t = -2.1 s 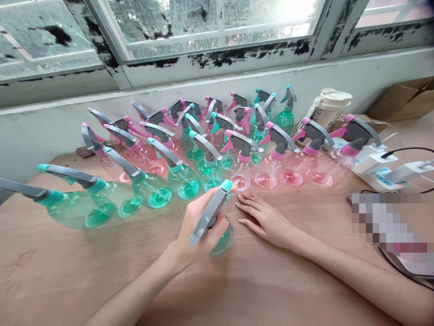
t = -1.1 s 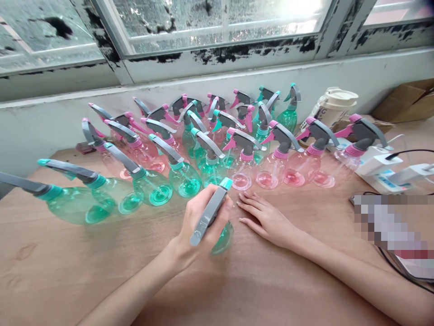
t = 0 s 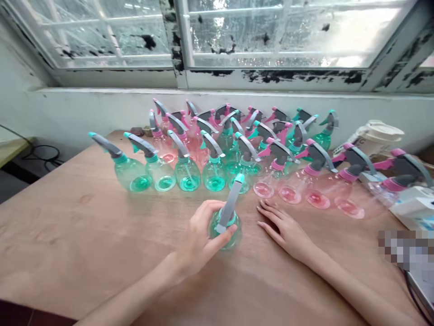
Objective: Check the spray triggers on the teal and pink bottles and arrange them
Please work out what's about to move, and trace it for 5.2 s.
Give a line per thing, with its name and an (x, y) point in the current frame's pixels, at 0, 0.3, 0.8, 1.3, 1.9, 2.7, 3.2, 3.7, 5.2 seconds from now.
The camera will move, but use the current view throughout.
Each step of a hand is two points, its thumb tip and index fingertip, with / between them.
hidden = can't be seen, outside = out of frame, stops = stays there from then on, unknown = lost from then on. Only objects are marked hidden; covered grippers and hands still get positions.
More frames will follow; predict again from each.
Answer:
teal spray bottle: (227, 222) (142, 224) (85, 185) (103, 173) (99, 169) stops
teal spray bottle: (128, 169) (128, 169) (128, 169) (128, 169) (128, 174) (144, 221) (223, 231) (232, 229) (238, 222)
left hand: (231, 225)/(229, 215) (134, 228)/(131, 218) (74, 178)/(74, 174) (85, 169)/(83, 164) (126, 166)/(113, 160) (140, 218)/(144, 210) (229, 245)/(225, 198) (247, 226)/(259, 203) (255, 207)/(257, 205)
right hand: (262, 225)/(256, 209) (263, 228)/(257, 212) (266, 231)/(260, 216) (266, 231)/(261, 216) (265, 230)/(260, 215) (263, 229)/(258, 214) (261, 222)/(255, 208) (261, 221)/(255, 207) (251, 228)/(249, 210)

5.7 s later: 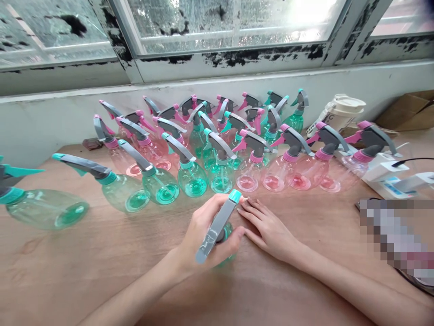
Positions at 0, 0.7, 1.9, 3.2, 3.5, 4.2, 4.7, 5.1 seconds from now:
left hand: (240, 227)/(241, 208) (244, 239)/(245, 208) (241, 232)/(242, 216) (234, 234)/(240, 211) (240, 233)/(242, 207) (236, 231)/(237, 199) (235, 231)/(238, 201) (240, 229)/(237, 213)

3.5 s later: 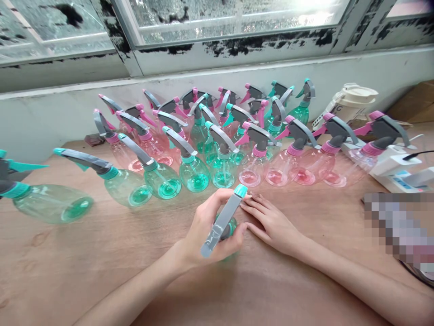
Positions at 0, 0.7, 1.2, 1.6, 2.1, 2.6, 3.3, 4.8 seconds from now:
teal spray bottle: (226, 229) (226, 227) (226, 228) (226, 230) (228, 228) (229, 229) (76, 271) (55, 208)
left hand: (242, 227)/(245, 202) (238, 226)/(240, 193) (237, 226)/(241, 195) (242, 223)/(239, 207) (238, 217)/(236, 194) (239, 222)/(233, 203) (82, 265)/(78, 248) (99, 198)/(83, 198)
right hand: (247, 223)/(239, 207) (246, 224)/(239, 205) (246, 223)/(239, 205) (247, 223)/(239, 206) (247, 222)/(239, 206) (246, 224)/(239, 207) (247, 231)/(240, 212) (248, 232)/(242, 211)

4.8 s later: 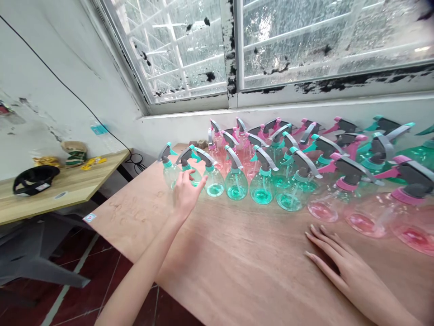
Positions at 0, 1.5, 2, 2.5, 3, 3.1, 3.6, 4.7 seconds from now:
teal spray bottle: (212, 176) (298, 222) (303, 222) (296, 225) (297, 220) (297, 221) (300, 220) (300, 223)
left hand: (205, 175)/(196, 172) (320, 236)/(313, 201) (330, 242)/(332, 185) (330, 231)/(336, 211) (317, 215)/(327, 205) (316, 213)/(326, 207) (325, 212)/(328, 197) (320, 213)/(325, 198)
right hand: (311, 259)/(307, 234) (313, 247)/(307, 227) stops

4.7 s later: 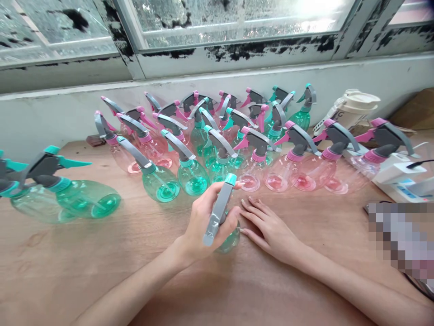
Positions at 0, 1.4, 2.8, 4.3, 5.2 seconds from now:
left hand: (236, 209)/(239, 190) (236, 210)/(240, 191) (236, 210)/(241, 192) (230, 209)/(236, 190) (234, 211)/(237, 208)

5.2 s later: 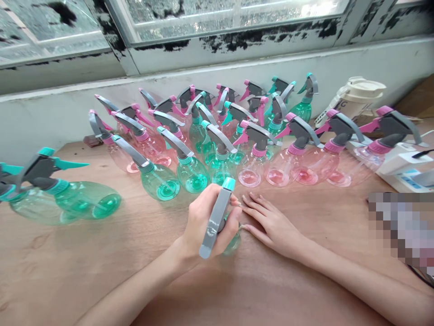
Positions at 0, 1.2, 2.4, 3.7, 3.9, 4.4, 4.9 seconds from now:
teal spray bottle: (224, 226) (138, 242) (121, 184) stops
teal spray bottle: (156, 175) (156, 175) (156, 175) (228, 227) (227, 228) (231, 227) (232, 226)
left hand: (235, 208)/(237, 205) (142, 233)/(131, 225) (93, 204)/(75, 198) (241, 232)/(238, 208) (239, 230)/(234, 198) (262, 247)/(269, 200) (245, 215)/(256, 202)

